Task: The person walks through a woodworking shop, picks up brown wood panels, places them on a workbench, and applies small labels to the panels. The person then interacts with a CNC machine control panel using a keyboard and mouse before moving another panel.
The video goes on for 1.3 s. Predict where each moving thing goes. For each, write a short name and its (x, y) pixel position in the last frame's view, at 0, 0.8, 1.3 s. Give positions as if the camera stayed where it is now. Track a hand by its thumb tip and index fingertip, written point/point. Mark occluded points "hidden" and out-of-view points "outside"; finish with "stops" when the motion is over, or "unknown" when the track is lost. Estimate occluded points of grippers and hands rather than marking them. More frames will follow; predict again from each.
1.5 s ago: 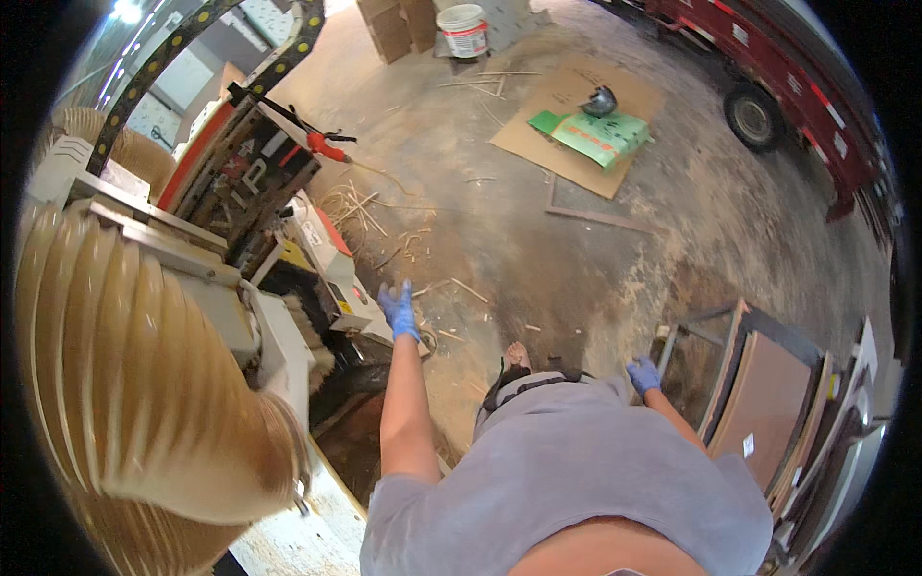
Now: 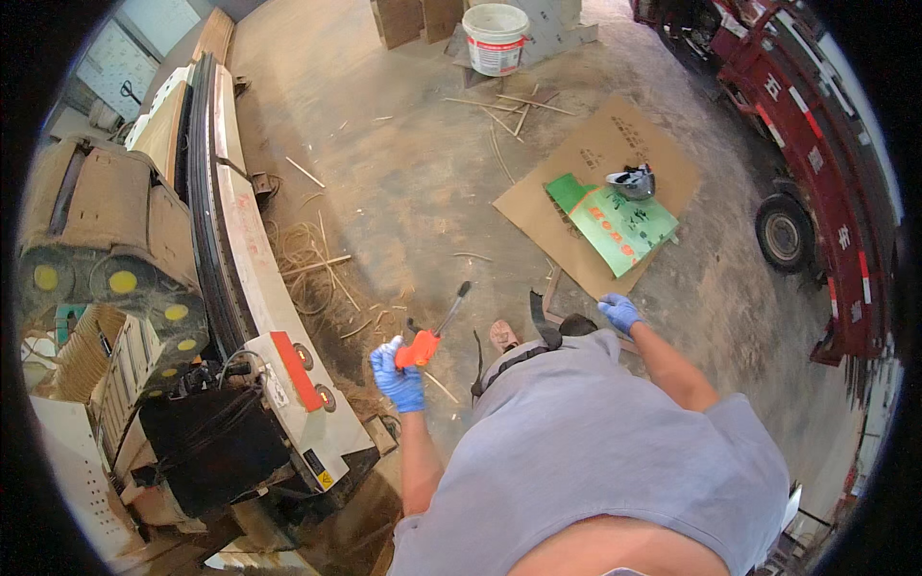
orange air blow gun with black nozzle: (425, 343) (420, 282) (414, 224)
left hand: (402, 350)/(396, 341) (417, 312)/(409, 296) (418, 258)/(410, 251)
right hand: (599, 307)/(600, 302) (565, 258)/(565, 258) (559, 202)/(561, 204)

